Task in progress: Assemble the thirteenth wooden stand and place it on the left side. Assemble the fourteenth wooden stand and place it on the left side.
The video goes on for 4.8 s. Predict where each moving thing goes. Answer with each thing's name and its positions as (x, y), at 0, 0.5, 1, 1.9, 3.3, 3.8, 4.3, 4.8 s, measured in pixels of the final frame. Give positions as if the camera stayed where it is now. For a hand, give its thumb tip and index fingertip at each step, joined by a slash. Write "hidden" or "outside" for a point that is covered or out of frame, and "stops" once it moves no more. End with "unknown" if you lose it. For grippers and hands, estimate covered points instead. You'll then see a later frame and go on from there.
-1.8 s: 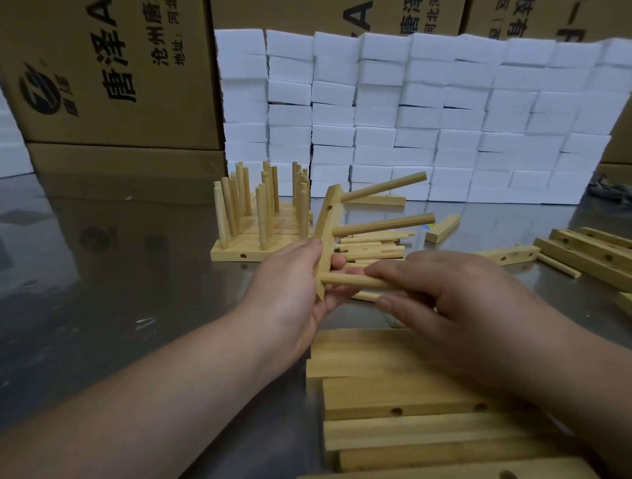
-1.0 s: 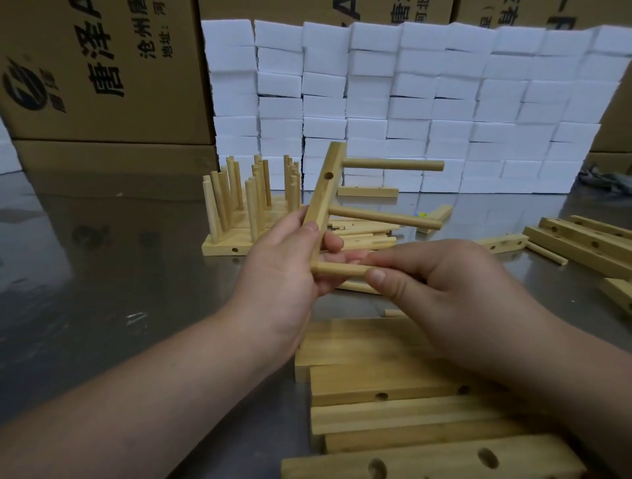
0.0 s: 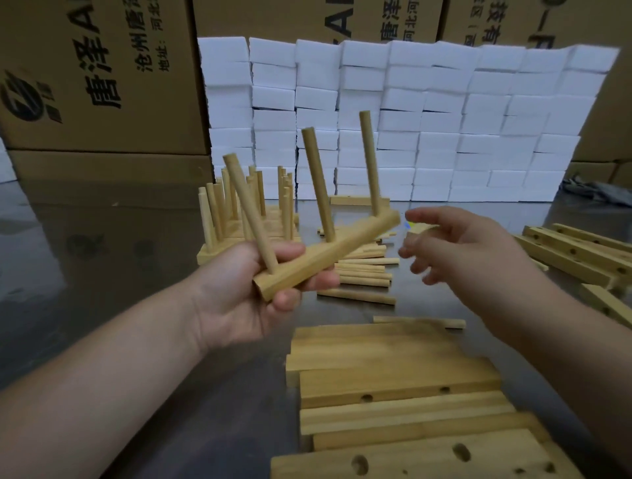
wooden bar with pegs: (328, 254) (345, 253) (334, 276) (235, 268) (246, 263) (246, 262) (247, 260) (241, 265)
round wooden dowel: (251, 212) (290, 198) (266, 225) (192, 228) (202, 225) stops
left hand: (304, 251)/(340, 268) (291, 233)/(295, 239) (288, 278)/(284, 272) (207, 266)/(192, 262) (219, 256)/(198, 254) (222, 256)/(200, 251) (227, 257)/(209, 255) (227, 257)/(204, 249)
right hand: (397, 235)/(391, 211) (389, 243)/(390, 242) (374, 260)/(378, 246) (389, 248)/(377, 250) (388, 262)/(383, 273) (387, 264)/(384, 274) (386, 267)/(382, 274) (388, 270)/(377, 270)

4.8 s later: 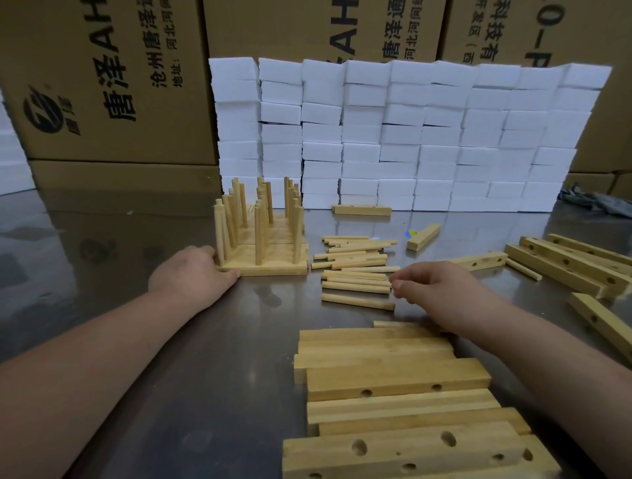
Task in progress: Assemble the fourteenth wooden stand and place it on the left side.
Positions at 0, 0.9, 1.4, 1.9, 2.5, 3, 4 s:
wooden bar with drilled holes: (370, 334) (370, 334) (370, 334) (368, 335) (369, 327) (370, 324) (411, 247)
round wooden dowel: (357, 301) (357, 301) (357, 301) (354, 297) (344, 284) (342, 282) (351, 256)
left hand: (237, 265)/(216, 257) (310, 284)/(328, 284) (321, 287)/(335, 279) (325, 286)/(331, 286) (318, 275)/(323, 276) (317, 271)/(322, 273) (309, 249)/(311, 250)
right hand: (389, 278)/(378, 278) (391, 284)/(381, 276) (385, 286)/(374, 280) (359, 337)/(348, 321) (364, 326)/(364, 322) (364, 327)/(357, 323) (415, 233)/(402, 218)

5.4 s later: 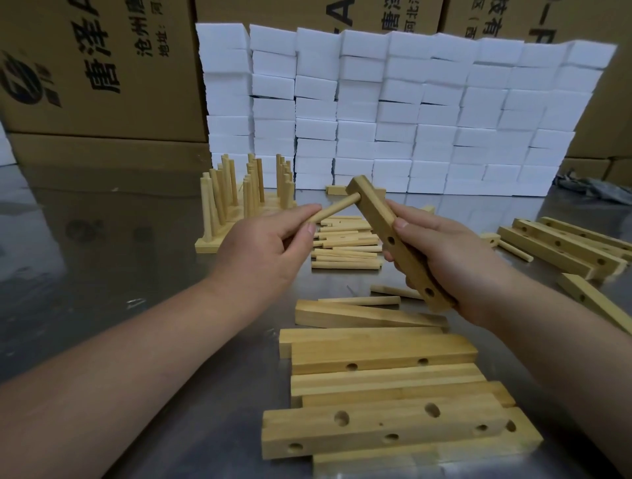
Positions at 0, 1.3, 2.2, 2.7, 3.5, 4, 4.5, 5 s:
wooden bar with drilled holes: (400, 244) (400, 252) (438, 231) (433, 235) (424, 241) (405, 242) (407, 239) (401, 239)
round wooden dowel: (330, 209) (334, 215) (387, 174) (380, 179) (366, 189) (344, 185) (341, 186) (327, 187)
round wooden dowel: (358, 300) (358, 300) (358, 300) (365, 299) (350, 297) (356, 237) (363, 232) (362, 237)
left hand: (311, 221)/(326, 197) (313, 214)/(330, 229) (355, 311)/(352, 312) (343, 274)/(355, 306) (337, 298)/(335, 299) (325, 237)/(346, 228) (333, 229)/(355, 230) (348, 234)/(361, 240)
right hand: (386, 212)/(371, 199) (382, 221)/(370, 201) (438, 202)/(421, 215) (433, 204)/(415, 216) (420, 214)/(405, 220) (399, 222)/(382, 202) (397, 209)/(379, 200) (392, 205)/(372, 185)

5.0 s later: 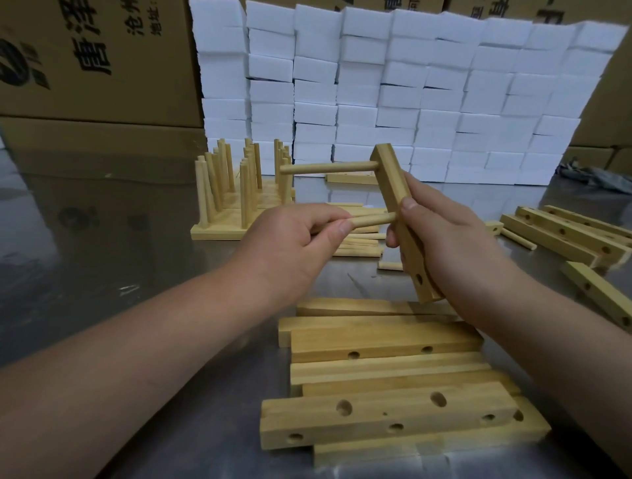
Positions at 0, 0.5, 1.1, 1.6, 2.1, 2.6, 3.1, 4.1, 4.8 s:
wooden bar with drilled holes: (406, 223) (406, 223) (444, 228) (400, 242) (394, 248) (397, 240) (415, 221) (400, 208) (405, 190)
round wooden dowel: (329, 168) (326, 172) (410, 175) (341, 188) (322, 201) (333, 190) (359, 179) (342, 165) (339, 137)
round wooden dowel: (365, 221) (367, 222) (409, 198) (363, 220) (357, 235) (354, 226) (368, 215) (354, 199) (353, 188)
round wooden dowel: (391, 266) (391, 266) (391, 266) (385, 271) (372, 287) (377, 279) (360, 288) (372, 244) (387, 246)
left hand: (350, 218)/(363, 225) (348, 201)/(352, 251) (323, 220)/(358, 258) (336, 237)/(372, 261) (341, 239)/(367, 252) (350, 256)/(370, 284) (343, 271)/(357, 284) (349, 243)/(374, 232) (375, 234)/(387, 229)
right hand: (396, 188)/(376, 165) (394, 191)/(382, 161) (442, 206)/(422, 224) (395, 217)/(379, 246) (382, 225)/(364, 246) (390, 217)/(370, 232) (410, 218)/(390, 201) (401, 200)/(385, 202) (403, 188)/(380, 182)

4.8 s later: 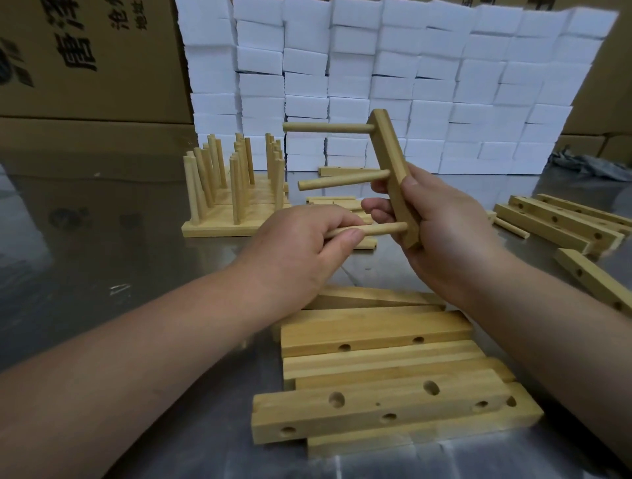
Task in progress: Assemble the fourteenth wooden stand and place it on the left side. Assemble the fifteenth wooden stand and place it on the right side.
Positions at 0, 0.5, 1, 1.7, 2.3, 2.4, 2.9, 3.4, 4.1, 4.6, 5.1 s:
wooden bar with drilled holes: (396, 180) (402, 168) (419, 189) (350, 233) (262, 251) (258, 248) (272, 248) (237, 237) (193, 235) stops
round wooden dowel: (328, 127) (329, 118) (383, 104) (278, 183) (197, 210) (200, 205) (212, 204) (176, 200) stops
round wooden dowel: (344, 180) (346, 180) (419, 131) (340, 182) (257, 210) (256, 207) (268, 208) (230, 197) stops
round wooden dowel: (368, 230) (381, 232) (459, 159) (401, 177) (305, 212) (302, 210) (311, 211) (275, 196) (271, 188) stops
wooden bar with drilled holes: (369, 298) (369, 298) (369, 298) (369, 298) (369, 298) (369, 298) (369, 298) (369, 298) (369, 298) (367, 297) (361, 274)
round wooden dowel: hidden hidden hidden hidden hidden hidden hidden (338, 243) (338, 243) (345, 244) (360, 240)
left hand: (366, 225)/(379, 220) (368, 217)/(367, 256) (297, 200)/(313, 196) (299, 240)/(296, 231) (216, 256)/(198, 249) (206, 249)/(188, 246) (233, 243)/(219, 230) (192, 243)/(164, 243) (301, 245)/(299, 258) (343, 304)/(359, 286) (331, 255)/(337, 264)
right hand: (394, 179)/(371, 173) (397, 175)/(380, 150) (419, 192)/(392, 190) (410, 177)/(365, 233) (389, 212)/(365, 246) (390, 213)/(363, 245) (385, 218)/(364, 243) (384, 220)/(363, 244) (383, 227)/(361, 221) (371, 243)/(361, 245) (385, 236)/(371, 233)

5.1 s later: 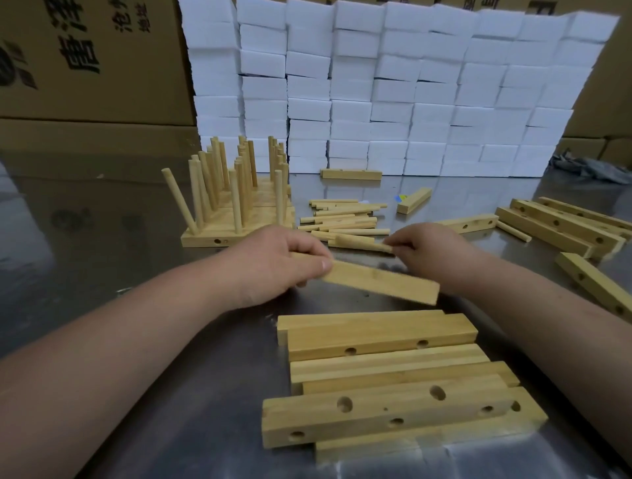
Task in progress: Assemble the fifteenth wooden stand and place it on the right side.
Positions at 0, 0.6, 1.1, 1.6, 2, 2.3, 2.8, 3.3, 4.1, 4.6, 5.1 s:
wooden bar with drilled holes: (365, 278) (319, 198) (318, 214) (317, 222) (309, 241) (307, 240) (304, 251) (308, 251) (304, 240) (301, 235) (310, 239)
round wooden dowel: (363, 244) (373, 207) (374, 199) (376, 205) (375, 208) (370, 214) (368, 217) (370, 218) (369, 191) (363, 194) (375, 204)
round wooden dowel: hidden (361, 247) (361, 247) (361, 247) (361, 247) (361, 247) (361, 247) (361, 247) (361, 247) (363, 229) (348, 225)
left hand: (336, 260)/(342, 269) (307, 202)/(309, 210) (301, 209)/(329, 220) (313, 216)/(330, 206) (316, 232)/(333, 211) (317, 221)/(335, 198) (324, 219)/(338, 198) (333, 222)/(351, 195) (312, 227)/(332, 227) (307, 219)/(316, 208) (318, 223)/(330, 214)
right hand: (388, 240)/(373, 236) (404, 212)/(387, 227) (395, 201)/(386, 220) (397, 203)/(385, 217) (394, 205)/(381, 226) (387, 213)/(377, 228) (375, 219)/(364, 213) (381, 211)/(373, 225) (395, 230)/(379, 212) (391, 229)/(367, 231) (380, 228)/(358, 232)

